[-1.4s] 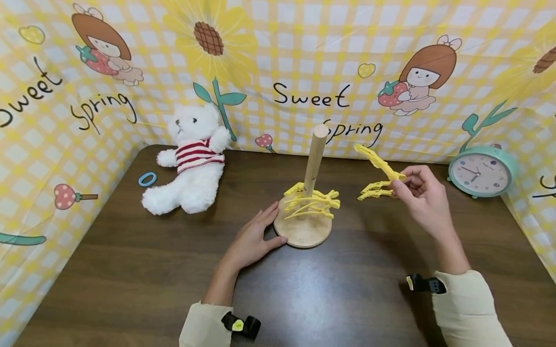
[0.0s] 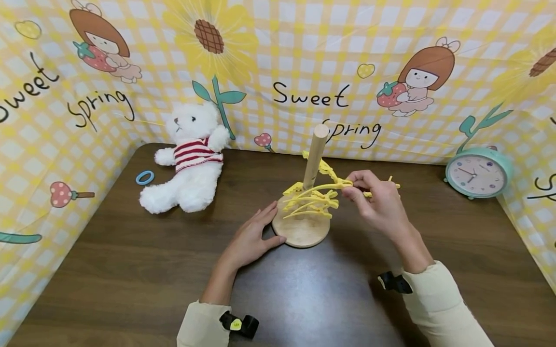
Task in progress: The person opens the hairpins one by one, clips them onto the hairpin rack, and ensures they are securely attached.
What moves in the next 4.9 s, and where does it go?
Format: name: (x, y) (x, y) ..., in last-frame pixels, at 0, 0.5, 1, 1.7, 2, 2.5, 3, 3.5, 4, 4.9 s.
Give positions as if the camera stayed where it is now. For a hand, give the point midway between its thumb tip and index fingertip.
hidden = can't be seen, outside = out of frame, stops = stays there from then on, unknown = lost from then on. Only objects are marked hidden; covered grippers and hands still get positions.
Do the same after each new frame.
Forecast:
yellow alligator hair clip: (324, 177) (313, 182) stops
right hand: (336, 188) (325, 191) (324, 191) (323, 191) (323, 189) (332, 190) (342, 190) (356, 186) (372, 182) (386, 187)

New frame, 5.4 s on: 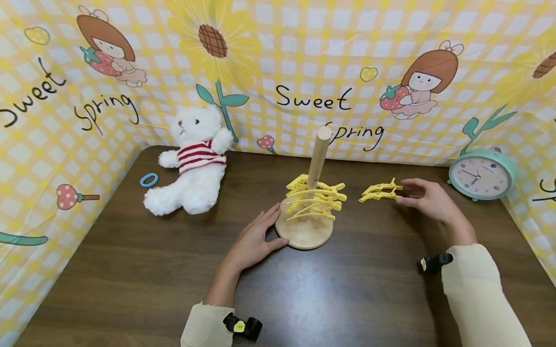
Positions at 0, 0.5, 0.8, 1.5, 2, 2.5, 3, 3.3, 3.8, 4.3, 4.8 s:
yellow alligator hair clip: (378, 196) (380, 198) (380, 198) (374, 199) (372, 196) (371, 186) (370, 180) (368, 176) (368, 171) (364, 168) (352, 166)
right hand: (386, 190) (385, 192) (383, 192) (380, 198) (379, 198) (378, 189) (378, 181) (376, 182) (377, 179) (370, 176) (361, 176)

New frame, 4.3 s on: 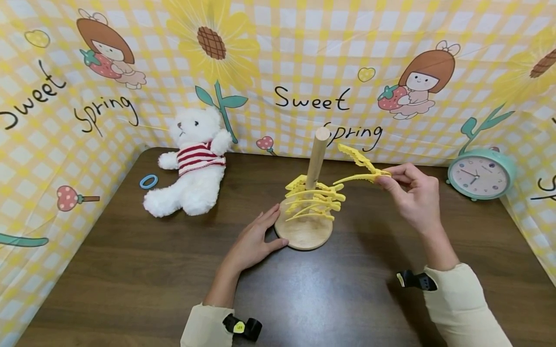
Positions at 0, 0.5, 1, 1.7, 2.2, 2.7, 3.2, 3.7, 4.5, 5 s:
yellow alligator hair clip: (362, 169) (349, 167) (337, 170) (322, 171) (318, 171) stops
right hand: (369, 176) (360, 177) (348, 178) (333, 179) (330, 177) (328, 176) (330, 176) (338, 183) (361, 175) (376, 170)

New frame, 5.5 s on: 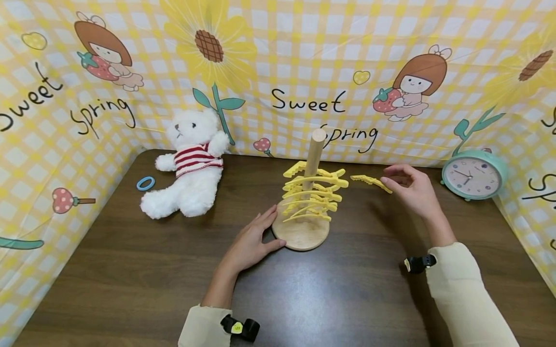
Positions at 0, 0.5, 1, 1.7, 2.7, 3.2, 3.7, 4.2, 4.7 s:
yellow alligator hair clip: (371, 180) (371, 180) (372, 181) (374, 181) (376, 172) (373, 170) (369, 169) (363, 158) (357, 152)
right hand: (373, 174) (373, 178) (373, 186) (378, 187) (381, 178) (378, 175) (375, 172) (370, 165) (368, 161)

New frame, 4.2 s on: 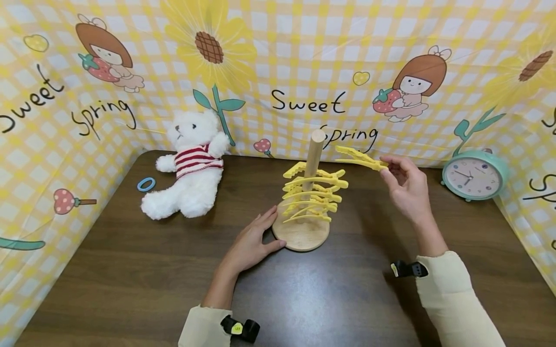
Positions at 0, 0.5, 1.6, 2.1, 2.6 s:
yellow alligator hair clip: (362, 159) (356, 153) (333, 155) (322, 153) (319, 154)
right hand: (370, 165) (368, 161) (348, 162) (338, 160) (337, 154)

